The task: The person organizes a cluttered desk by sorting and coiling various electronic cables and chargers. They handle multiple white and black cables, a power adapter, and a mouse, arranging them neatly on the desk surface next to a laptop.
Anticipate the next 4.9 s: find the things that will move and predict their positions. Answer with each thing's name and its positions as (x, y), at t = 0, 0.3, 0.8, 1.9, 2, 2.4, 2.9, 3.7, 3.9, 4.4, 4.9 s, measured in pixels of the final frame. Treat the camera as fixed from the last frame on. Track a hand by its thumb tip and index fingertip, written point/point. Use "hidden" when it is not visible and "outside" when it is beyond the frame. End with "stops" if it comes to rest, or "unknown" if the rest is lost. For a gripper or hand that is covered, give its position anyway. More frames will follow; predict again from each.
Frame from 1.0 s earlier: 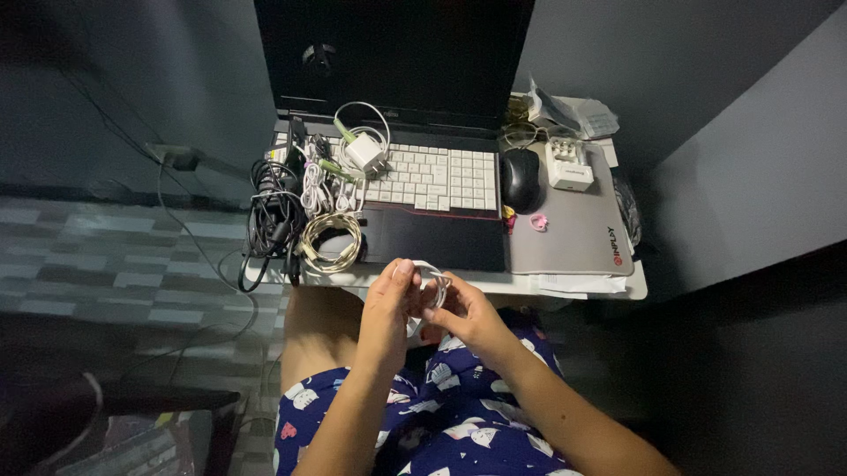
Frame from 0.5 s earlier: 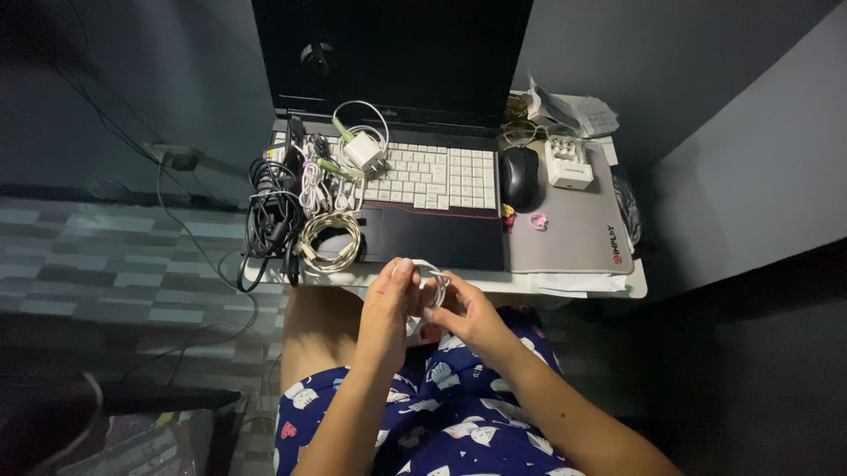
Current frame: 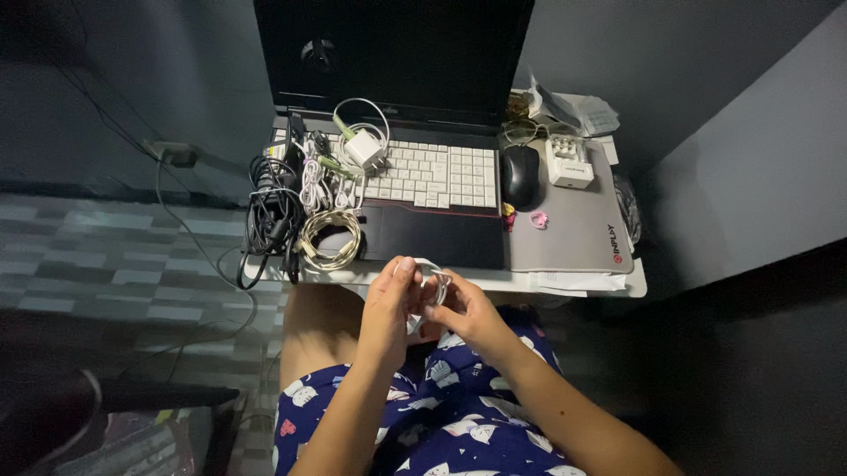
white charger with coiled white cable: (425, 291) (427, 290) (427, 290) (427, 288) (426, 289) (417, 284) (434, 286) (435, 283) (421, 245) (361, 170) (354, 173)
left hand: (405, 261)/(417, 281) (407, 262)/(418, 280) (406, 264)/(417, 280) (402, 260)/(414, 279) (397, 259)/(410, 276) (379, 261)/(395, 278) (409, 266)/(425, 283) (432, 271)/(408, 243) (417, 266)/(385, 232) (339, 244)/(302, 214) (339, 253)/(308, 221)
right hand: (426, 310)/(420, 291) (427, 309)/(421, 284) (427, 310)/(422, 285) (429, 306)/(433, 266) (422, 316)/(428, 265) (410, 328)/(396, 308) (469, 277)/(441, 244) (439, 270)/(436, 235) (424, 235)/(419, 210) (365, 163)/(364, 136) (347, 164)/(365, 129)

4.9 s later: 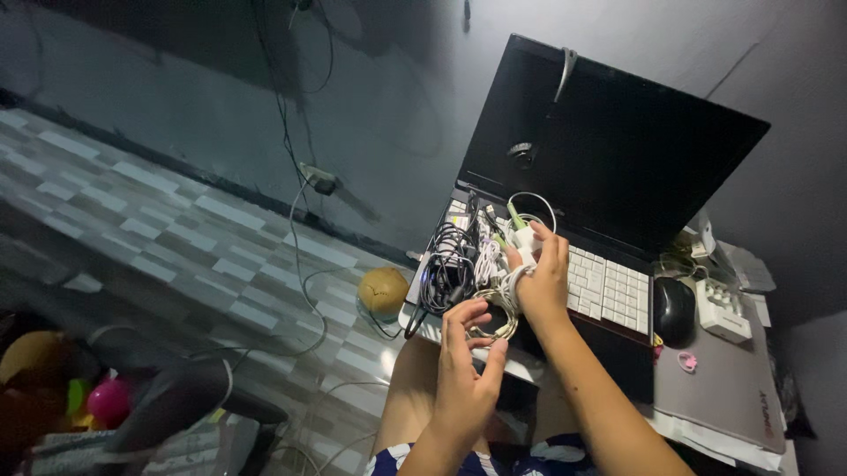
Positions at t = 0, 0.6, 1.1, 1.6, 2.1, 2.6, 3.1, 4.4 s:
white charger with coiled white cable: (520, 266) (532, 301) (515, 281) (518, 287) (538, 315) stops
left hand: (502, 344)/(483, 304) (505, 356)/(490, 317) (510, 358)/(498, 319) (518, 363)/(506, 323) (565, 385)/(555, 341) outside outside (593, 395)/(601, 368)
right hand: (507, 251)/(533, 225) (535, 303)/(549, 269) (524, 284)/(526, 259) (506, 305)/(512, 278) (549, 338)/(555, 304) outside (516, 438)/outside (656, 367)/(664, 351)

